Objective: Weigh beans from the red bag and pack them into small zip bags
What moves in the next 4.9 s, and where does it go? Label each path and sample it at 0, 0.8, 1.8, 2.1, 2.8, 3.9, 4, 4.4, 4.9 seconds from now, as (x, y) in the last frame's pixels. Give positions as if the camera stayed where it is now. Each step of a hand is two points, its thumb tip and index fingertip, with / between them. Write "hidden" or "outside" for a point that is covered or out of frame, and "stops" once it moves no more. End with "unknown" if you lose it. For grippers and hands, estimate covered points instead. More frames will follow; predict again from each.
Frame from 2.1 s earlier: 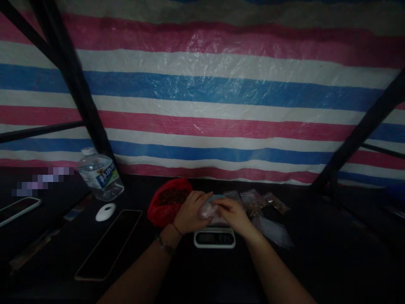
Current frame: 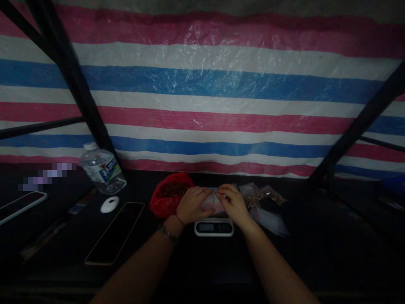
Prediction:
red plastic bag of beans: (170, 194) (172, 194) (165, 241) (165, 234) (166, 241) (162, 241) (163, 240) (170, 233) (169, 227)
small clear zip bag: (213, 202) (179, 209) (165, 269) (166, 263) (148, 263) hidden hidden hidden hidden
white digital scale: (214, 219) (214, 219) (214, 219) (213, 217) (217, 249) (221, 241) stops
left hand: (214, 211)/(214, 192) (181, 211)/(181, 196) (167, 271)/(173, 239) (169, 265)/(178, 242) (157, 259)/(162, 242) (151, 273)/(154, 248) (154, 269)/(156, 245) (162, 253)/(161, 237) (160, 247)/(157, 230)
right hand: (219, 195)/(215, 195) (236, 212)/(235, 199) (235, 215)/(231, 208) (221, 220)/(219, 215) (217, 236)/(207, 220) (181, 233)/(176, 223) (183, 231)/(178, 226) (176, 244)/(170, 241) (170, 239)/(169, 228)

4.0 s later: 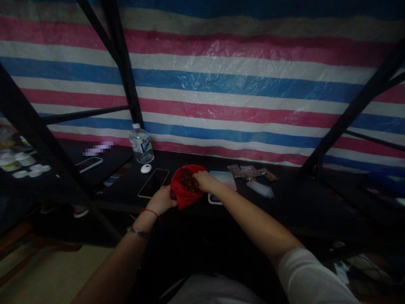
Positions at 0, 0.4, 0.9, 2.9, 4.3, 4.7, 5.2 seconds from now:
red plastic bag of beans: (186, 186) (190, 183) (189, 180) (190, 179) (197, 179) stops
small clear zip bag: hidden hidden hidden hidden (177, 183) (201, 184) (210, 190)
handful of brown beans: hidden hidden hidden hidden (217, 171) (225, 177) (226, 179)
left hand: (180, 201)/(180, 191) (184, 194)/(183, 187) (183, 191)/(180, 184) unknown
right hand: (198, 185)/(194, 183) (193, 192)/(189, 191) (189, 188)/(188, 183) (192, 180)/(190, 180) (212, 176)/(213, 169) (222, 180)/(222, 174) (222, 180)/(222, 179)

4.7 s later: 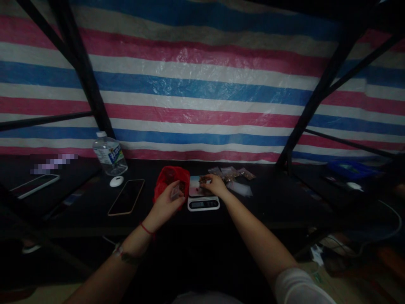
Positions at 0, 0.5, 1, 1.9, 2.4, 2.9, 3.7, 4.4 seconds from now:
red plastic bag of beans: (171, 183) (171, 183) (171, 183) (171, 183) (168, 187) (163, 193) stops
small clear zip bag: (177, 193) (187, 197) (179, 201) (195, 219) (209, 184) (189, 214) (183, 204) (185, 205)
left hand: (185, 197)/(181, 182) (196, 201)/(193, 192) (190, 204)/(186, 197) (196, 222)/(198, 197) (170, 199)/(170, 196) (194, 220)/(195, 198) (192, 207)/(185, 192) (192, 210)/(188, 196)
right hand: (202, 185)/(202, 178) (202, 185)/(201, 184) (186, 186)/(185, 186) (198, 213)/(194, 217) (218, 186)/(215, 183) (189, 214)/(188, 215) (203, 185)/(204, 179) (200, 186)/(202, 177)

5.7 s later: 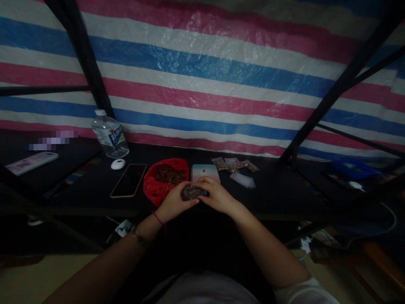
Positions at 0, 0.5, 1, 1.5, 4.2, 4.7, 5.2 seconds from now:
small clear zip bag: (192, 193) (193, 191) (185, 192) (184, 192) (146, 182) (149, 178) (152, 180)
handful of brown beans: (190, 193) (188, 194) (183, 193) (182, 193) hidden hidden hidden
left hand: (198, 200)/(195, 186) (196, 198)/(194, 186) (193, 194)/(190, 184) (193, 195)/(189, 182) (154, 174)/(150, 175) (155, 171)/(150, 173) (157, 173)/(154, 173)
right hand: (199, 196)/(190, 186) (201, 197)/(193, 182) (212, 174)/(212, 164) (205, 169)/(203, 169) (168, 178)/(165, 172) (166, 178)/(165, 176) (166, 180)/(166, 177)

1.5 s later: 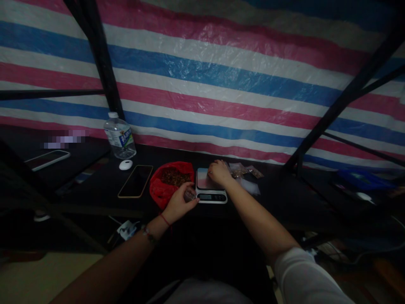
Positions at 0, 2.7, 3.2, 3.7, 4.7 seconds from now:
small clear zip bag: (190, 195) (153, 183) (156, 180) stops
left hand: (198, 199)/(195, 186) (161, 176)/(156, 177) (162, 173)/(157, 175) (164, 175)/(160, 175) (163, 176)/(164, 175)
right hand: (210, 173)/(208, 173) (174, 181)/(171, 175) (172, 180)/(171, 179) (172, 182)/(172, 179) (170, 183)/(169, 181)

